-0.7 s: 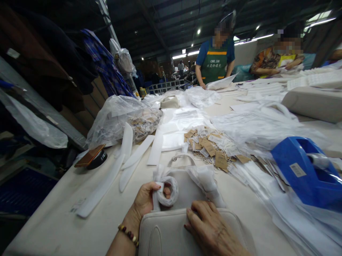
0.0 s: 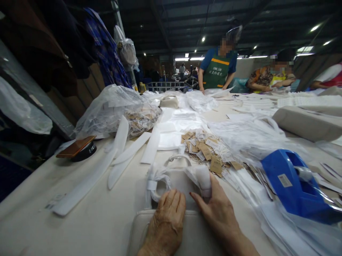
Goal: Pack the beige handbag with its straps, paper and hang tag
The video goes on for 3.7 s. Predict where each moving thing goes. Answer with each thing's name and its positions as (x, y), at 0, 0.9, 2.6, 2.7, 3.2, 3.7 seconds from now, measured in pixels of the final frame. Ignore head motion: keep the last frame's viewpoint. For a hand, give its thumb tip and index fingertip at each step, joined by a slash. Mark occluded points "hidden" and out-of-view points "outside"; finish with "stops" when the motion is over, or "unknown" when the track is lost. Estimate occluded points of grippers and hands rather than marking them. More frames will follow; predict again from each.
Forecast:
white paper strip: (247, 186) (247, 186) (247, 186) (247, 186) (241, 180) (243, 181)
left hand: (176, 209)/(185, 196) (173, 209)/(184, 197) (177, 166)/(181, 170) stops
right hand: (199, 190)/(207, 173) (198, 202)/(196, 185) outside outside (240, 170)/(238, 168) (249, 177)/(246, 181)

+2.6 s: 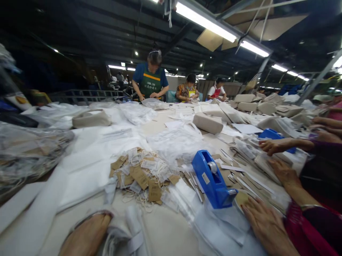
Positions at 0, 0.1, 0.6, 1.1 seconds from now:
white paper strip: (184, 199) (184, 199) (180, 193) (182, 192)
right hand: (254, 216)/(243, 207) (256, 212)/(246, 204) (175, 188)/(174, 184) (184, 190)/(183, 196)

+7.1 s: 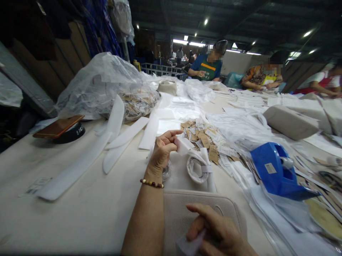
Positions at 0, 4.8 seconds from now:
white paper strip: (183, 146) (182, 193)
left hand: (177, 149)/(182, 133) (181, 223)/(188, 211)

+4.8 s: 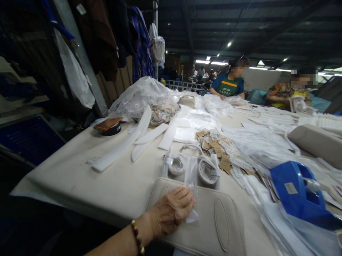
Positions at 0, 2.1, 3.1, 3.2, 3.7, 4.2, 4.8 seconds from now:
white paper strip: (191, 186) (192, 171) hidden hidden hidden (192, 179) (191, 186)
piece of clear tape: hidden hidden (329, 196) (329, 196) outside (329, 227) (189, 178)
left hand: (188, 210)/(195, 203) (188, 199)/(191, 196) unknown

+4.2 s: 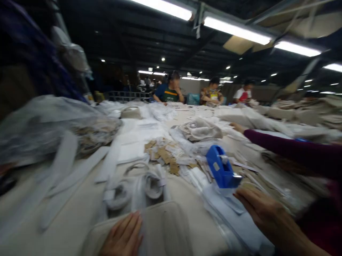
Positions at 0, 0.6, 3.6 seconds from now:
white paper strip: (139, 206) (140, 215) (140, 201)
piece of clear tape: (229, 192) (139, 205) hidden
right hand: (237, 197)/(236, 202) (142, 198)/(144, 202) (190, 216)/(194, 231)

